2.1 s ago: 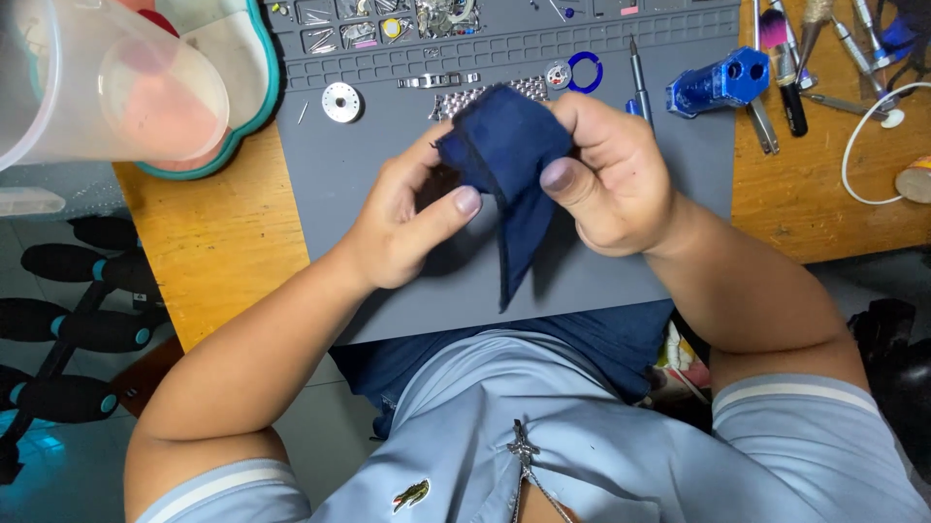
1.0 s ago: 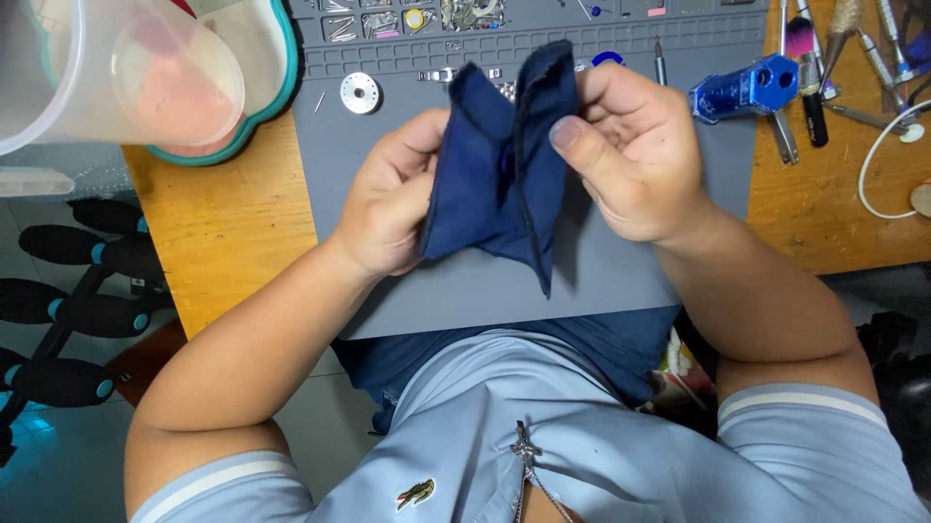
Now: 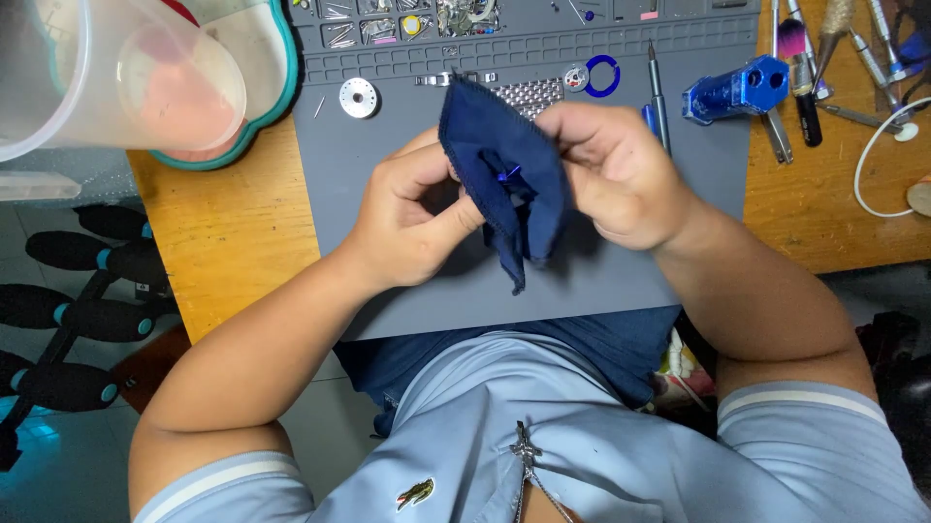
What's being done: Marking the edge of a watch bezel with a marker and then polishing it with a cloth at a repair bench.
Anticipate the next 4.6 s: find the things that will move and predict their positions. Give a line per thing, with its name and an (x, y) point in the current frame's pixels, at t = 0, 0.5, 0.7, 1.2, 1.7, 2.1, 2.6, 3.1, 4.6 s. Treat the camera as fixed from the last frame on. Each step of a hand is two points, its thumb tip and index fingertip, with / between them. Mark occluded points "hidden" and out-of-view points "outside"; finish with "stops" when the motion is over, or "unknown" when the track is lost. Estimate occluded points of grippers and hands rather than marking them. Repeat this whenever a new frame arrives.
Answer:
navy polishing cloth: (505, 167) (496, 162) (500, 166) (513, 175) (503, 161) (504, 158) (495, 152) (491, 151) (489, 177)
blue watch case with bezel: (508, 174) (495, 163) (502, 171) (511, 174) (506, 172) (506, 161) (494, 152) (492, 158) (495, 172)
left hand: (495, 192)/(500, 188) (488, 170)/(480, 193) (502, 179)/(492, 196) (509, 196)/(496, 196) (500, 189)/(498, 193) (492, 175)/(488, 189) (473, 165)/(479, 182) (481, 181)/(475, 175) (484, 178)/(475, 201)
right hand: (549, 160)/(519, 155) (522, 158)/(529, 163) (524, 163)/(530, 167) (530, 150)/(530, 173) (527, 159)/(532, 165) (518, 170)/(526, 157) (514, 183)/(530, 144) (514, 186)/(532, 162) (509, 184)/(534, 195)

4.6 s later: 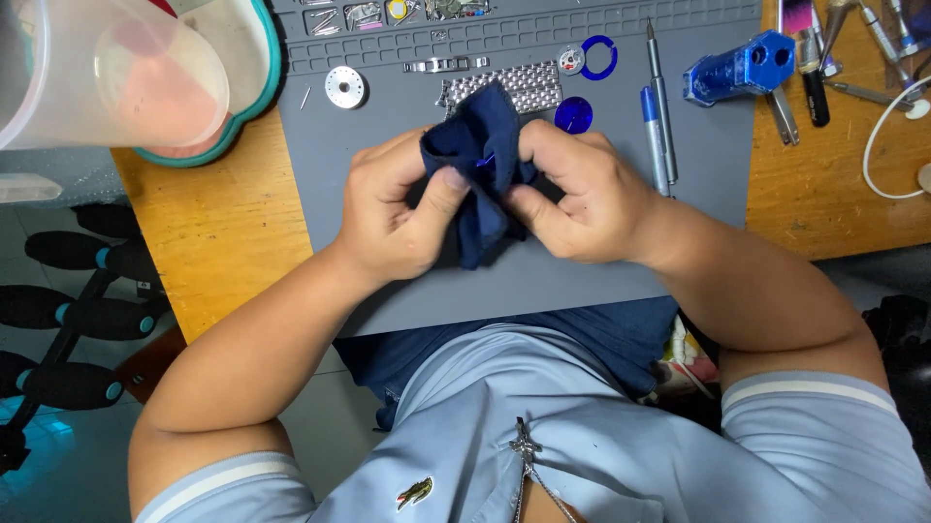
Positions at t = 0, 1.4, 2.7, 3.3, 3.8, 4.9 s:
navy polishing cloth: (479, 167) (496, 165) (497, 160) (479, 133) stops
blue watch case with bezel: (484, 161) (502, 146) hidden (471, 132) (472, 143) (474, 142)
left hand: (473, 168)/(465, 192) (479, 167)/(486, 175) (484, 169)/(474, 176) (465, 161)/(451, 156) (453, 157)/(452, 144) (460, 147)/(440, 147)
right hand: (499, 174)/(526, 184) (510, 143)/(531, 177) (502, 155)/(520, 166) (509, 162)/(511, 144) (506, 162)/(505, 141) (504, 166)/(518, 158)

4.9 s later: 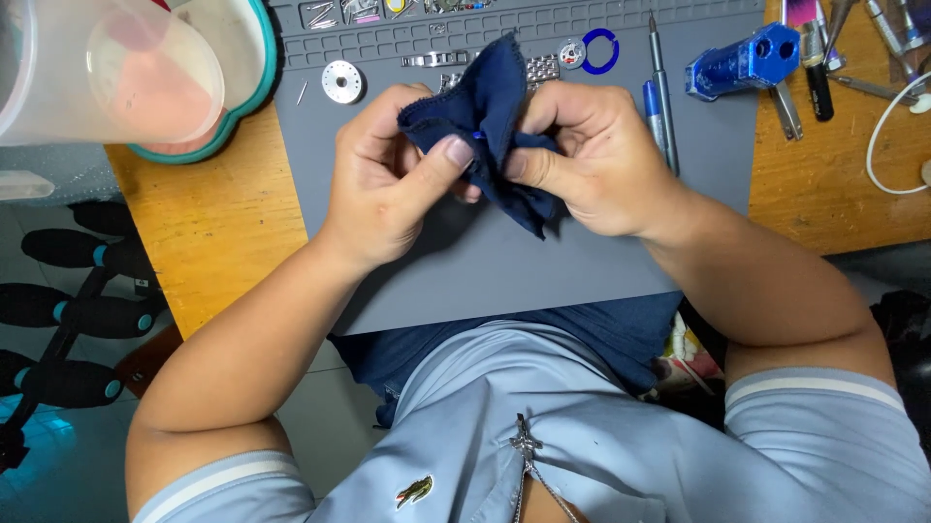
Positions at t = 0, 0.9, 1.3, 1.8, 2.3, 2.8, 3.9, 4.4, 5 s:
navy polishing cloth: (483, 131) (488, 142) (495, 122) (499, 135) (477, 103) (480, 88) (549, 125) (558, 103) (552, 102)
blue watch case with bezel: (477, 137) (483, 132) (485, 131) (499, 146) (480, 125) (477, 117) hidden (557, 130) (542, 113)
left hand: (463, 142)/(442, 142) (469, 143)/(450, 164) (473, 142)/(467, 157) (485, 159)/(478, 162) (469, 146)/(457, 131) (468, 140)/(462, 111) (532, 147)/(523, 130) (509, 146)/(519, 118) (510, 141)/(511, 98)
right hand: (507, 162)/(522, 153) (500, 150)/(511, 155) (516, 118)/(522, 140) (520, 115)/(533, 144) (515, 117)/(531, 113) (506, 119)/(522, 105) (563, 124)/(583, 133) (584, 118)/(577, 113) (544, 128)/(565, 99)

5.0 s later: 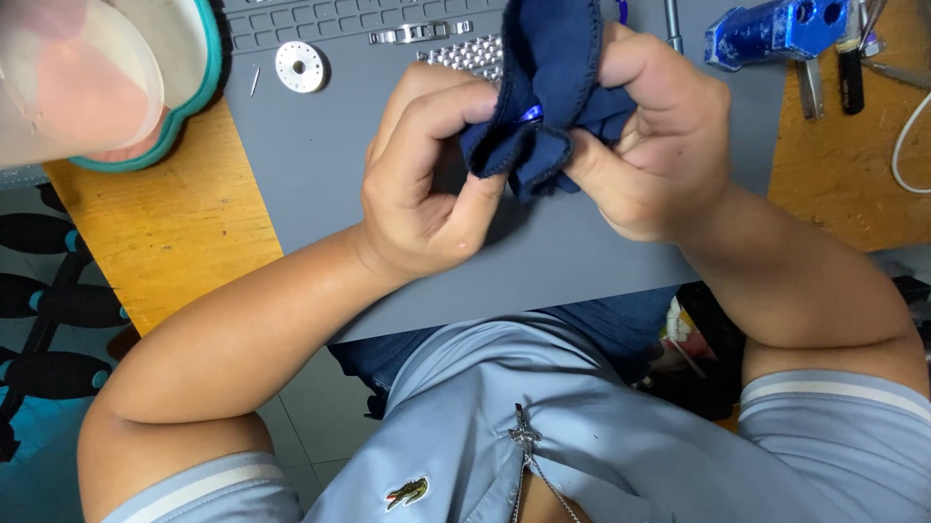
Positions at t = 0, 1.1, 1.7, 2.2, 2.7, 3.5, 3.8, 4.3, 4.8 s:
navy polishing cloth: (545, 99) (534, 134) (530, 121) (527, 121) (521, 122) (530, 148) (533, 143) (541, 82) (522, 101)
blue watch case with bezel: (532, 113) (515, 104) (521, 89) (496, 94) (512, 118) hidden hidden (537, 105) hidden
left hand: (493, 155)/(492, 97) (523, 166)/(493, 106) (507, 152)/(474, 92) (502, 128)/(485, 83) (492, 136)/(507, 104) (499, 130)/(513, 104) (510, 149)/(533, 115) (481, 137)/(490, 95) (499, 135)/(483, 111)
right hand: (535, 128)/(561, 92) (574, 138)/(571, 59) (563, 129)/(592, 47) (587, 93)/(545, 72) (557, 135)/(557, 131) (542, 170)/(542, 149) (562, 128)/(565, 145) (590, 103)/(580, 99) (549, 132)/(564, 99)

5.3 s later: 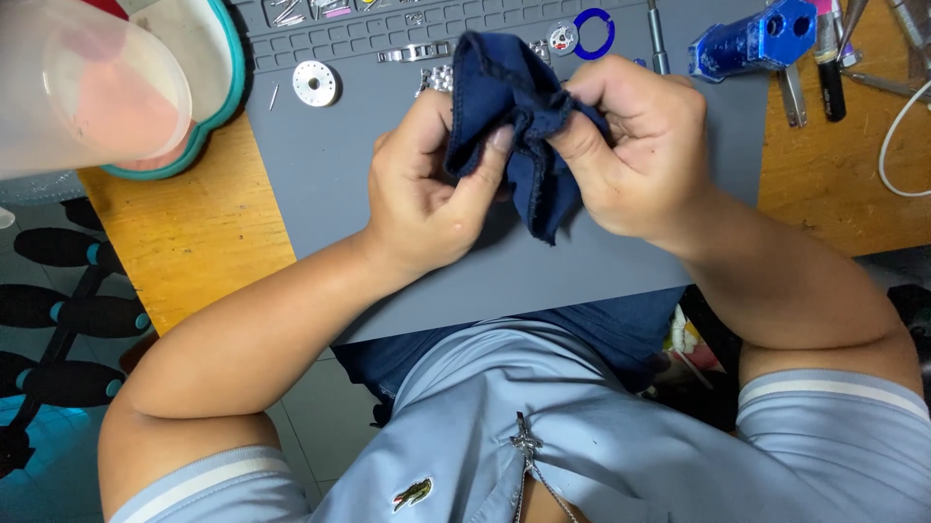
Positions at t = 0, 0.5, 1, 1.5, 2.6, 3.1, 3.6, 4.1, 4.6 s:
navy polishing cloth: (515, 123) (508, 125) (506, 102) (536, 108) hidden hidden (757, 50) (558, 90) (561, 85)
blue watch case with bezel: hidden hidden hidden (584, 99) (521, 241) stops
glossy dark blue disc: hidden hidden hidden hidden (565, 100) (565, 100) (577, 120) (523, 142) hidden
left hand: (503, 134)/(473, 150) (495, 142)/(477, 154) (501, 133)/(483, 124) (454, 176)/(416, 93) (499, 223)/(495, 214) (565, 130)/(562, 84) (563, 133)/(558, 116) (511, 145)/(500, 144) (512, 151)/(545, 116)
right hand: (541, 115)/(560, 125) (547, 120)/(540, 115) (537, 128)/(550, 115) (572, 103)/(577, 122) unknown

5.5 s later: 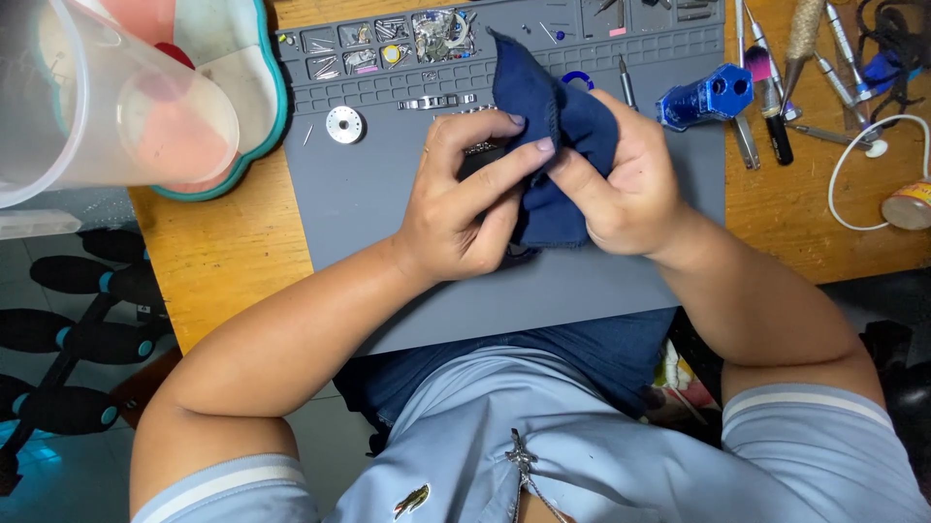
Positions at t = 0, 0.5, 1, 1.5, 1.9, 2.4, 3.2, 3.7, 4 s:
navy polishing cloth: (557, 142) (555, 148) (555, 163) (550, 153) (546, 169) (542, 143) (550, 162) (555, 154) (559, 153)
left hand: (504, 173)/(543, 148) (509, 185)/(522, 150) (507, 184)/(524, 150) (506, 182)/(523, 154) (501, 179)/(520, 153) (494, 186)/(514, 152) (526, 189)/(523, 129) (536, 189)/(509, 137) (541, 197)/(505, 147)
right hand: (548, 148)/(548, 139) (552, 149)/(543, 136) (565, 150)/(575, 176) (543, 153)/(560, 165) (552, 149)/(554, 165) (565, 143)/(543, 126) (569, 147)/(564, 185) (599, 115)/(577, 174) (627, 119)/(549, 155)

